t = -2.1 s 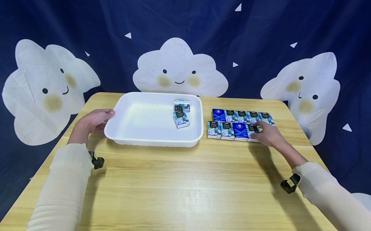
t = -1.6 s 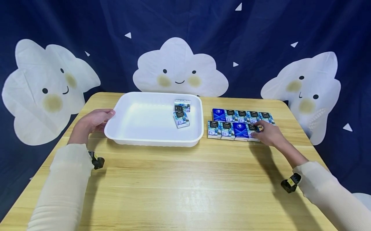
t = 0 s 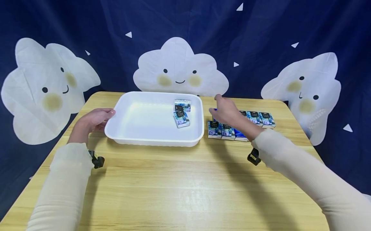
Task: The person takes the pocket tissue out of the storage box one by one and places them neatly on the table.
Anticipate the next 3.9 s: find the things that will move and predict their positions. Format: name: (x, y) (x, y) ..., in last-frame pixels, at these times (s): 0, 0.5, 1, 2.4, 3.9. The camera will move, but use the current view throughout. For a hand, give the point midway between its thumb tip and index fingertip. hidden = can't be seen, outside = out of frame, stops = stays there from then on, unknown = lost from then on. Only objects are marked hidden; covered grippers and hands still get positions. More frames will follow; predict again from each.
right hand: (212, 103) (188, 108) (179, 117) (179, 121) (181, 118)

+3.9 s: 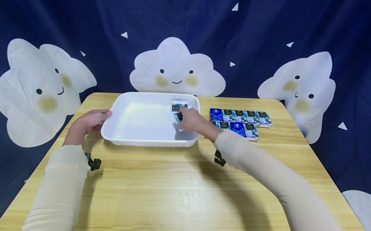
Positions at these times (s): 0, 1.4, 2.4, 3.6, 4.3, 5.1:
floral pocket tissue pack: (180, 120) (242, 106) (264, 128) (264, 131) stops
right hand: (178, 118) (238, 104) (262, 124) (261, 129) (262, 129) unknown

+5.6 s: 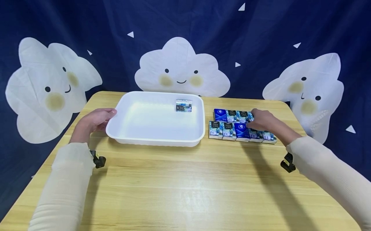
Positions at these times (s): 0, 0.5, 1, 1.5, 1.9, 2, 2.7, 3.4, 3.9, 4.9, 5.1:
floral pocket tissue pack: (184, 106) (184, 106) (184, 106) (184, 106) (184, 106) (183, 106) (182, 108) (180, 112) (181, 117) (184, 124) (184, 125)
right hand: (249, 118) (223, 112) (199, 105) (186, 107) (186, 107) (186, 107) (184, 108) (179, 116) (182, 124) stops

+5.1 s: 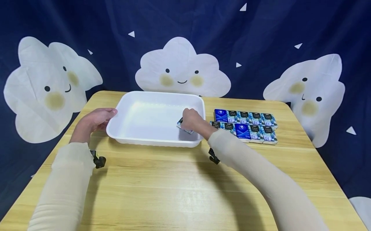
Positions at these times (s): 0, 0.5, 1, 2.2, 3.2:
floral pocket tissue pack: (185, 125) (185, 127) (186, 127) (199, 105) (247, 107)
right hand: (183, 122) (182, 125) (182, 124) (196, 101) (244, 105)

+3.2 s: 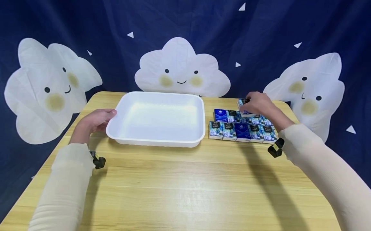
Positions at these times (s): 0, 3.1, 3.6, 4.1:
floral pocket tissue pack: (246, 107) hidden hidden (281, 136)

